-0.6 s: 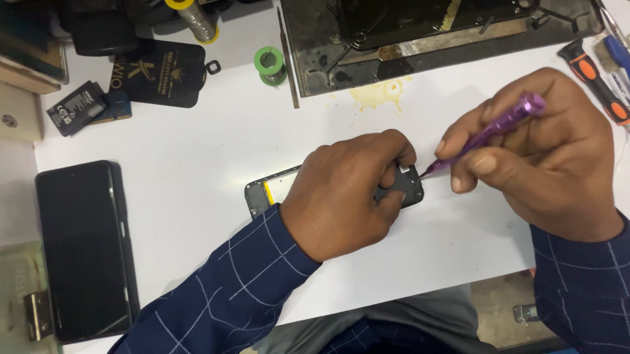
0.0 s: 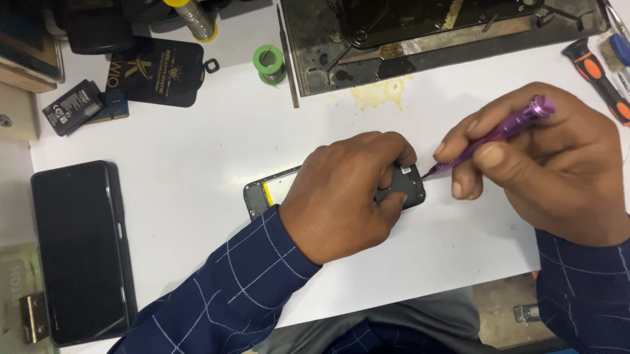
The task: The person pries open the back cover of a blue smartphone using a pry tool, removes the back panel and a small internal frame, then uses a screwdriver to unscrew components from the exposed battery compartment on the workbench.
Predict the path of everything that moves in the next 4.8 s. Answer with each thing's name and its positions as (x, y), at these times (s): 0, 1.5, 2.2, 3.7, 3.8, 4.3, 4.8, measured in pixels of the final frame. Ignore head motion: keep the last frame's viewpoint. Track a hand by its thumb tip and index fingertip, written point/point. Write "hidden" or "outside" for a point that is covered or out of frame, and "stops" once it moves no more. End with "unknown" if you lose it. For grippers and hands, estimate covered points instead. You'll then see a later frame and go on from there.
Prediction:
purple precision screwdriver: (494, 136) (440, 189) (441, 184) (467, 33) (477, 19) (474, 71) (449, 86)
opened smartphone with exposed battery: (335, 194) (340, 190) (340, 190) (340, 190) (340, 190) (343, 186) (356, 182)
left hand: (394, 199)/(406, 167) (283, 91)/(256, 94) (317, 97)/(293, 88) (301, 71)/(297, 72) (299, 62)/(295, 62) (390, 197)/(361, 120) (386, 227)/(349, 148)
right hand: (491, 148)/(483, 127) (431, 197)/(439, 173) (434, 196)/(442, 170) (441, 44)/(444, 36) (452, 41)/(444, 39) (441, 78)/(442, 68) (418, 98)/(439, 69)

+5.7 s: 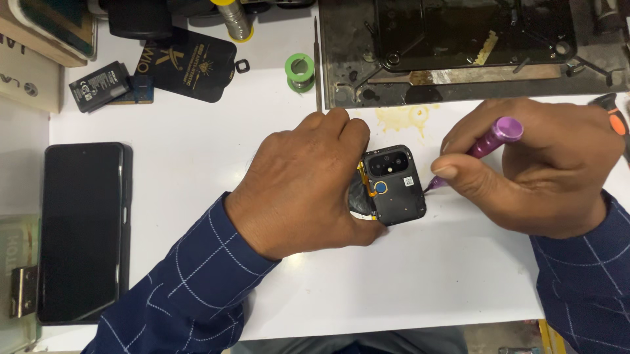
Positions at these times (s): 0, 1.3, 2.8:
purple precision screwdriver: (472, 154) (442, 190) (426, 190)
opened smartphone with exposed battery: (354, 192) (351, 194) (325, 209)
left hand: (373, 227)/(344, 163) (363, 239)/(349, 158) (365, 168)/(392, 114)
right hand: (435, 160)/(457, 150) (403, 211)/(422, 184) (405, 214)/(394, 156)

